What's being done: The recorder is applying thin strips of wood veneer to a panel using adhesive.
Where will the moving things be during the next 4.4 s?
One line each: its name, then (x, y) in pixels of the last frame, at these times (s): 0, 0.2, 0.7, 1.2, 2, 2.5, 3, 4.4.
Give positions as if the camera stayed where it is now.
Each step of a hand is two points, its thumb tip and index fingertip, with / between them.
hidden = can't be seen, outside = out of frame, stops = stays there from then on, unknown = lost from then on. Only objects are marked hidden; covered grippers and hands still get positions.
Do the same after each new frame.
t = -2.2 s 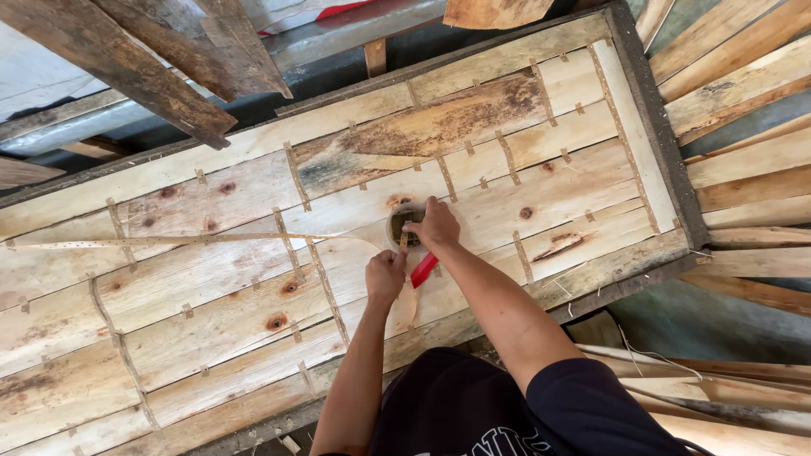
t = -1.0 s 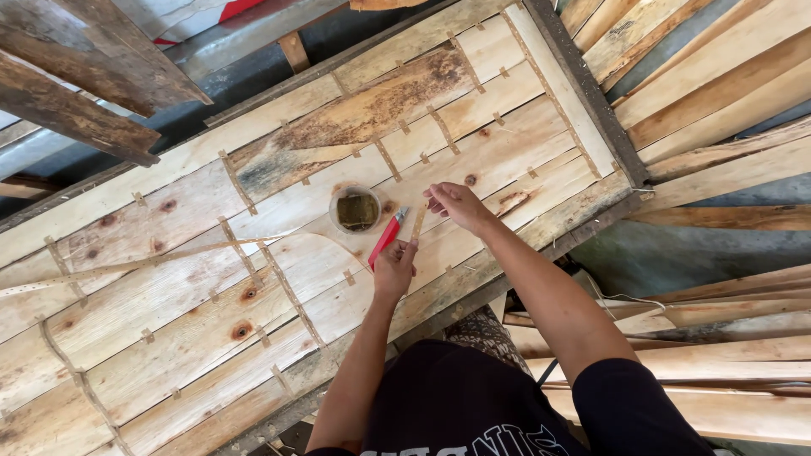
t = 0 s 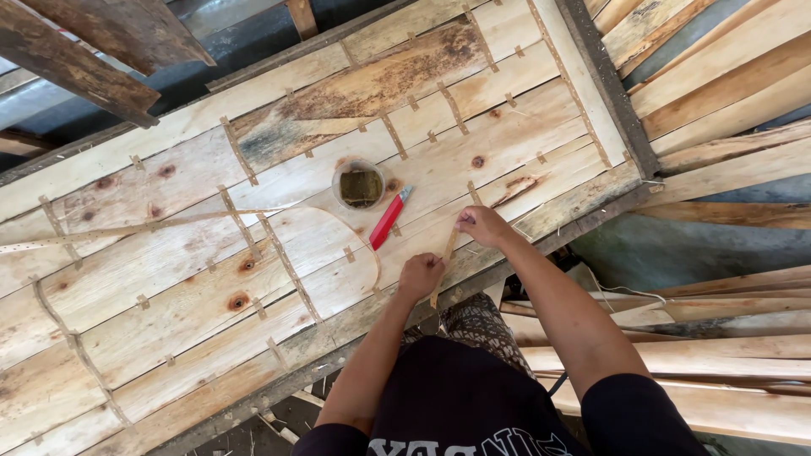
short strip of brown veneer tape: (449, 251) (451, 245) (472, 237) (537, 175) (535, 162) (554, 139) (553, 133) (557, 105)
left hand: (444, 261)/(438, 268) (445, 265)/(440, 268) (469, 249)/(463, 255) (533, 191)/(525, 196) (533, 129)/(535, 103) (531, 128)/(535, 100) (530, 128)/(535, 101) (530, 123)/(535, 110)
right hand: (455, 225)/(459, 227) (454, 225)/(459, 225) (474, 211)/(478, 208) (543, 147)/(549, 145) (551, 130)/(556, 130) (566, 108)/(572, 107) (568, 97)/(571, 96) (578, 83)/(578, 82)

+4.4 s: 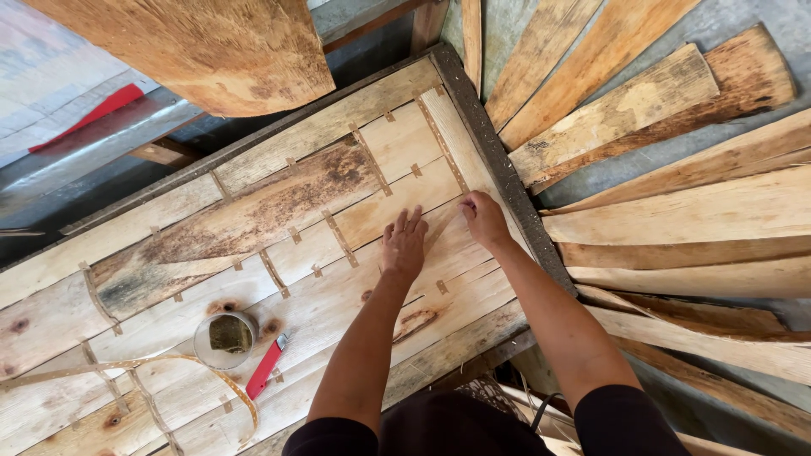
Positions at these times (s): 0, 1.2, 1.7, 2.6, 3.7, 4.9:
short strip of brown veneer tape: (442, 228) (447, 221) (446, 217) (448, 207) (449, 204) (443, 210)
left hand: (418, 242)/(424, 228) (418, 241)/(425, 215) (418, 240)/(426, 221) (429, 222)/(426, 223) stops
right hand: (462, 206)/(463, 204) (470, 194)/(475, 192) (471, 193)/(477, 192) (471, 191)/(478, 194) (474, 188)/(482, 189) (456, 200)/(482, 188)

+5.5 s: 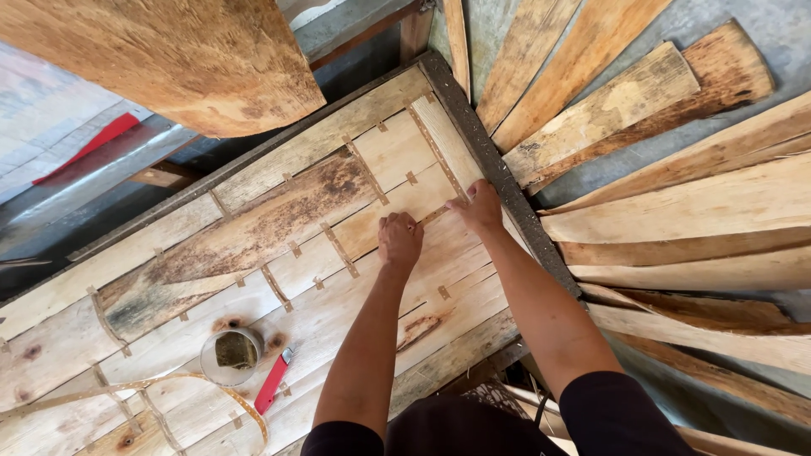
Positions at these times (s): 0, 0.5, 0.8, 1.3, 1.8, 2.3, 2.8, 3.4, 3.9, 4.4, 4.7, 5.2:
short strip of brown veneer tape: (433, 215) (434, 224) (457, 248) (428, 241) stops
left hand: (420, 226)/(414, 228) (433, 236)/(426, 234) (455, 258)/(450, 254) (424, 255)/(420, 248) (420, 254)/(418, 252) (419, 255)/(416, 253) (419, 255)/(416, 253) (419, 256)/(417, 243) (420, 254)/(418, 252) stops
right hand: (446, 205)/(471, 195) (441, 204)/(468, 191) (440, 205)/(466, 194) (457, 213)/(465, 196) (441, 228)/(448, 202) (440, 239)/(449, 205) (442, 243)/(446, 206) (447, 229)/(457, 197) (450, 226)/(462, 195) (438, 236)/(450, 199) (433, 241)/(440, 206) (434, 237)/(448, 202)

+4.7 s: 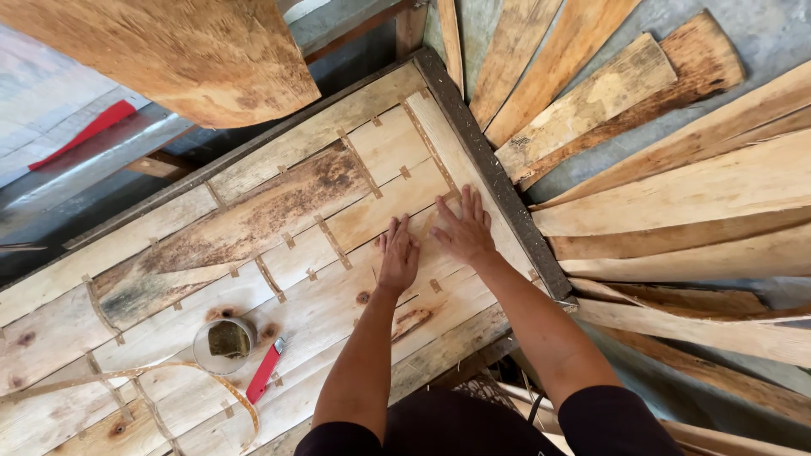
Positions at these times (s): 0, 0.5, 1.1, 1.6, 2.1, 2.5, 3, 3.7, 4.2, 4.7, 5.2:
short strip of brown veneer tape: (426, 225) (423, 228) (408, 232) (396, 281) (343, 344) (298, 367) (213, 371) (214, 355) (219, 361) (222, 371) (216, 371)
left hand: (416, 243)/(415, 241) (415, 245)/(413, 239) (400, 246)/(389, 231) (382, 298)/(383, 301) (330, 364)/(333, 361) (290, 387)/(292, 382) (209, 393)/(204, 393) (208, 378)/(193, 384) (202, 387)/(192, 387) (210, 399)/(211, 383) (199, 400)/(219, 402)
right hand: (431, 230)/(439, 196) (432, 227)/(447, 192) (477, 208)/(474, 186) (418, 274)/(415, 275) (342, 344)/(346, 339) (298, 359)/(308, 357) (234, 363)/(241, 336) (211, 365)/(235, 323) (223, 350)/(245, 323) stops

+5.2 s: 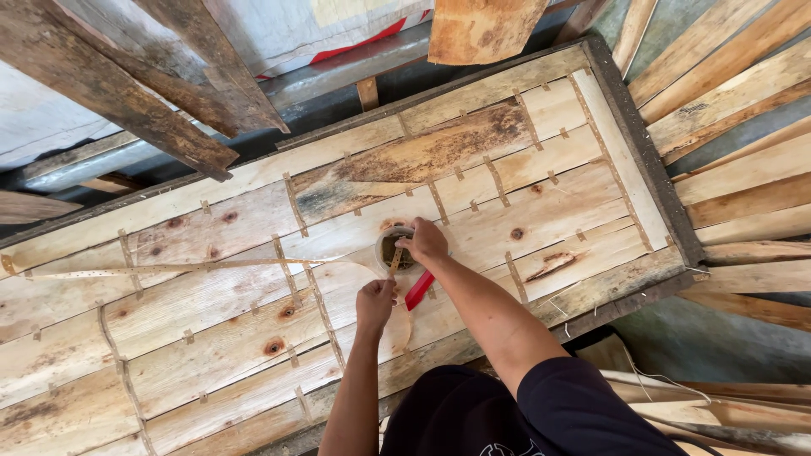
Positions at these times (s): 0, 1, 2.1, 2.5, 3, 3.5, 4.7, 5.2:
short strip of brown veneer tape: (395, 261) (401, 268) (524, 226) (564, 194) (592, 150) (608, 105) (602, 80) (601, 79)
left hand: (391, 276)/(396, 288) (392, 287)/(397, 295) (512, 245)/(512, 254) (554, 213)/(552, 220) (580, 170)/(577, 179) (610, 126)/(607, 135) (611, 98)/(611, 108) (607, 100)/(609, 110)
right hand: (396, 244)/(412, 229) (398, 242)/(413, 228) (536, 207)/(535, 206) (582, 178)/(581, 177) (597, 136)/(599, 135) (604, 82)/(609, 73) (595, 53)/(593, 45) (600, 52)/(600, 43)

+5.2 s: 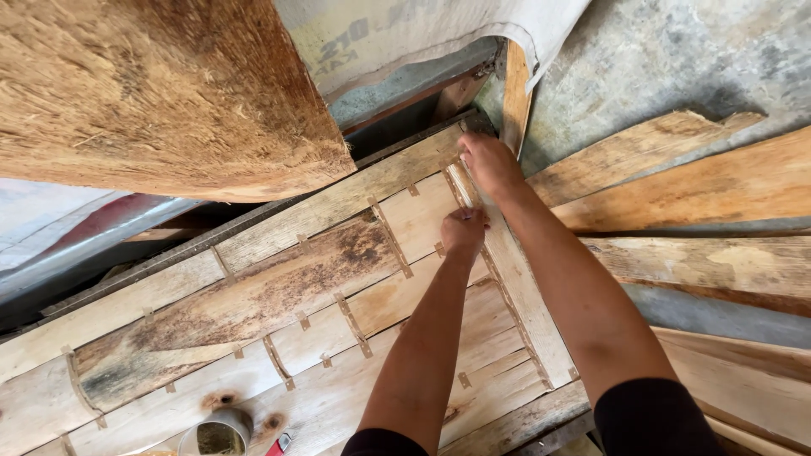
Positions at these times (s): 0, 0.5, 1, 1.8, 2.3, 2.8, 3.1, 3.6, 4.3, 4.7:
short strip of brown veneer tape: (469, 187) (469, 193) (469, 191) (458, 187) (459, 184) (464, 187) (466, 207) (462, 213) (453, 222) (450, 221)
left hand: (481, 209)/(485, 221) (480, 211)/(483, 216) (482, 211)/(487, 219) (469, 207)/(471, 211) (471, 203)/(471, 210) (490, 207)/(483, 211) (499, 226)/(492, 225) (459, 239)/(456, 239) (442, 244)/(445, 247) (439, 246)/(442, 242)
right hand: (461, 159)/(461, 146) (476, 174)/(465, 154) (478, 172)/(464, 145) (459, 175)/(450, 161) (450, 161)/(454, 148) (461, 158)/(464, 149) (461, 155)/(462, 153) (478, 183)/(469, 170) (479, 200)/(469, 166) (473, 198)/(463, 162)

